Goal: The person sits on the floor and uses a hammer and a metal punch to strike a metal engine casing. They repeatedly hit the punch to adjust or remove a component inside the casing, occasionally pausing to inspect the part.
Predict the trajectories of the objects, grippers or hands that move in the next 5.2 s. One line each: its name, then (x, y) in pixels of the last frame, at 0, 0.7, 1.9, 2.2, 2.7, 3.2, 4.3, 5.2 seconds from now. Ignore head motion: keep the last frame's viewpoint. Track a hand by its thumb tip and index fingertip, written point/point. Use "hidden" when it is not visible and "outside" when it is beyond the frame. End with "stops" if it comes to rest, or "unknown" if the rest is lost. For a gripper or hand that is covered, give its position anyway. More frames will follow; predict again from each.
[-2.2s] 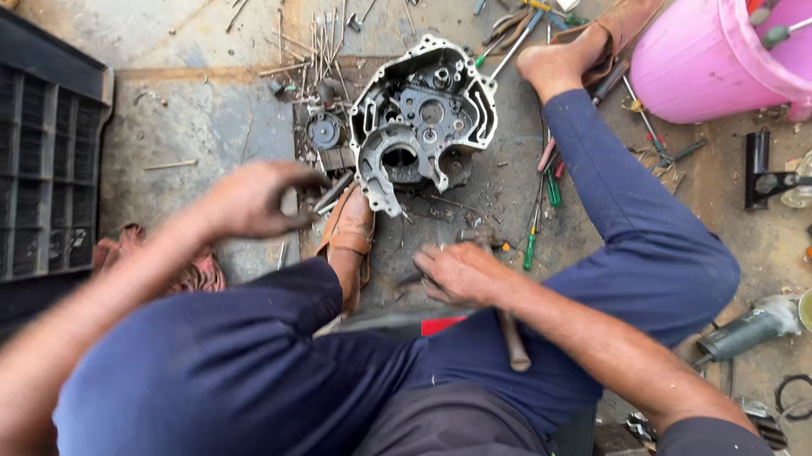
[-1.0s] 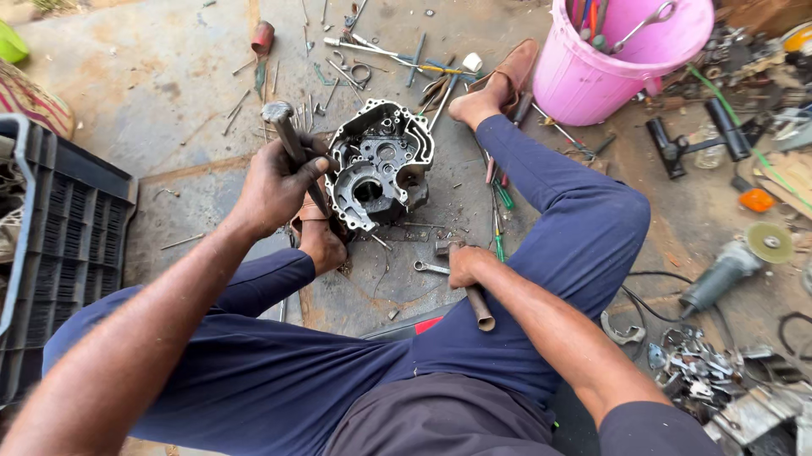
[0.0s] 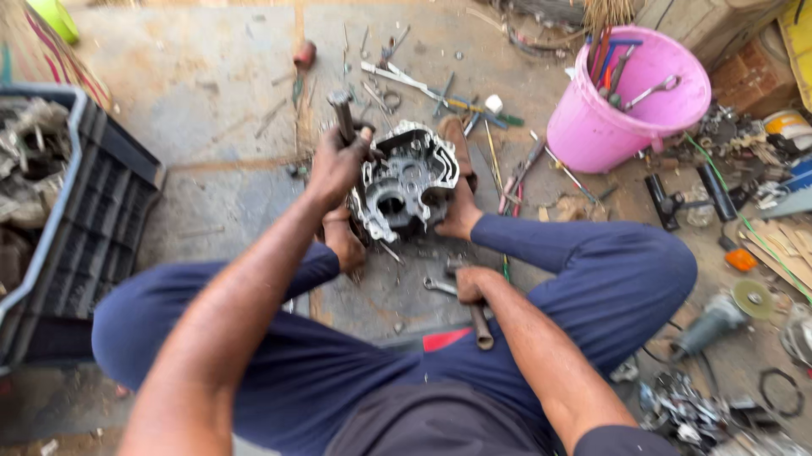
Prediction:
metal-handled hammer: (473, 305) (467, 314) (474, 327) (473, 329) (474, 334) (476, 340) stops
thick metal punch: (346, 129) (369, 148) (388, 158) (388, 157) (390, 159) (391, 161) (393, 164) (396, 168)
left hand: (370, 134)/(372, 132) (382, 133)/(386, 144) (401, 146)/(404, 150) (401, 145)/(404, 151) (405, 134)/(407, 157) (403, 135)/(407, 157) (405, 140)/(415, 153) (407, 147)/(408, 166)
right hand: (464, 296)/(470, 297) (463, 304)/(472, 305) (468, 313)/(468, 294) (467, 314)/(467, 295) (466, 318)/(468, 301) (467, 322)/(468, 304) (467, 325)/(469, 306) (462, 317)/(460, 305)

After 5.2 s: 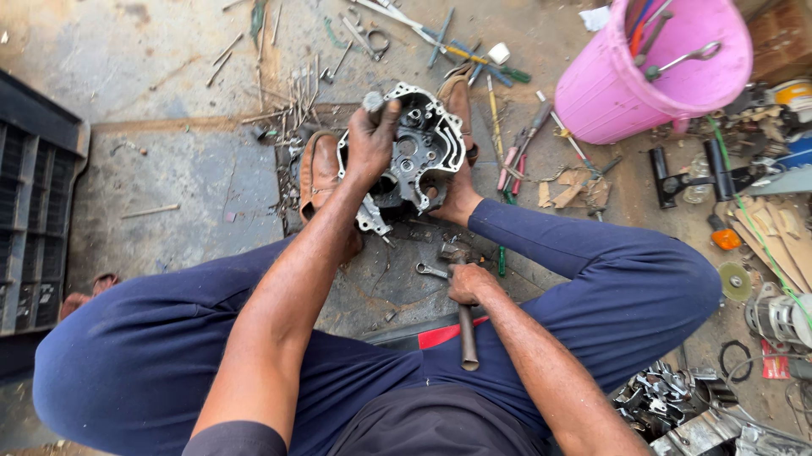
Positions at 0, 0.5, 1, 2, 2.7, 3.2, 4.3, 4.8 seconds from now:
metal-handled hammer: (463, 307) (482, 218) (521, 141) (486, 130) (478, 117) stops
thick metal punch: (374, 120) (326, 45) (472, 150) (440, 145) (442, 151) stops
reddish cloth rag: (85, 295) (85, 295) hidden hidden hidden (66, 343) outside outside
left hand: (396, 103)/(396, 125) (345, 23)/(362, 43) (487, 165)/(484, 151) (465, 192)/(475, 182) (203, 48)/outside (132, 312)/(96, 277) outside outside
right hand: (453, 285)/(450, 271) (467, 209)/(463, 207) (509, 122)/(515, 112) (484, 121)/(499, 110) (510, 72)/(531, 54) (549, 97)/(567, 62) (398, 150)/(394, 130) (287, 102)/(267, 41)

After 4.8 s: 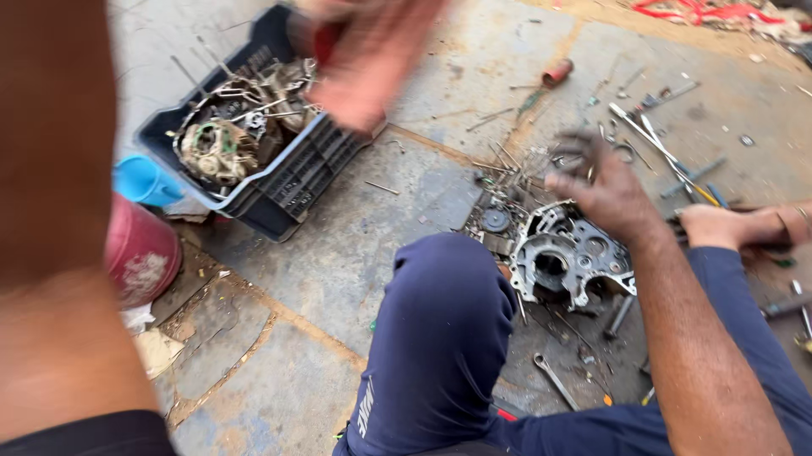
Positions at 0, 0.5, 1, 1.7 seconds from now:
reddish cloth rag: (368, 57) (619, 6) (589, 60) (526, 96)
left hand: (354, 95)/(338, 65) outside (587, 91)/outside (581, 30)/(546, 2)
right hand: (550, 183)/(561, 140) (629, 14)/outside (588, 36)/(577, 14) (578, 55)/(568, 41)

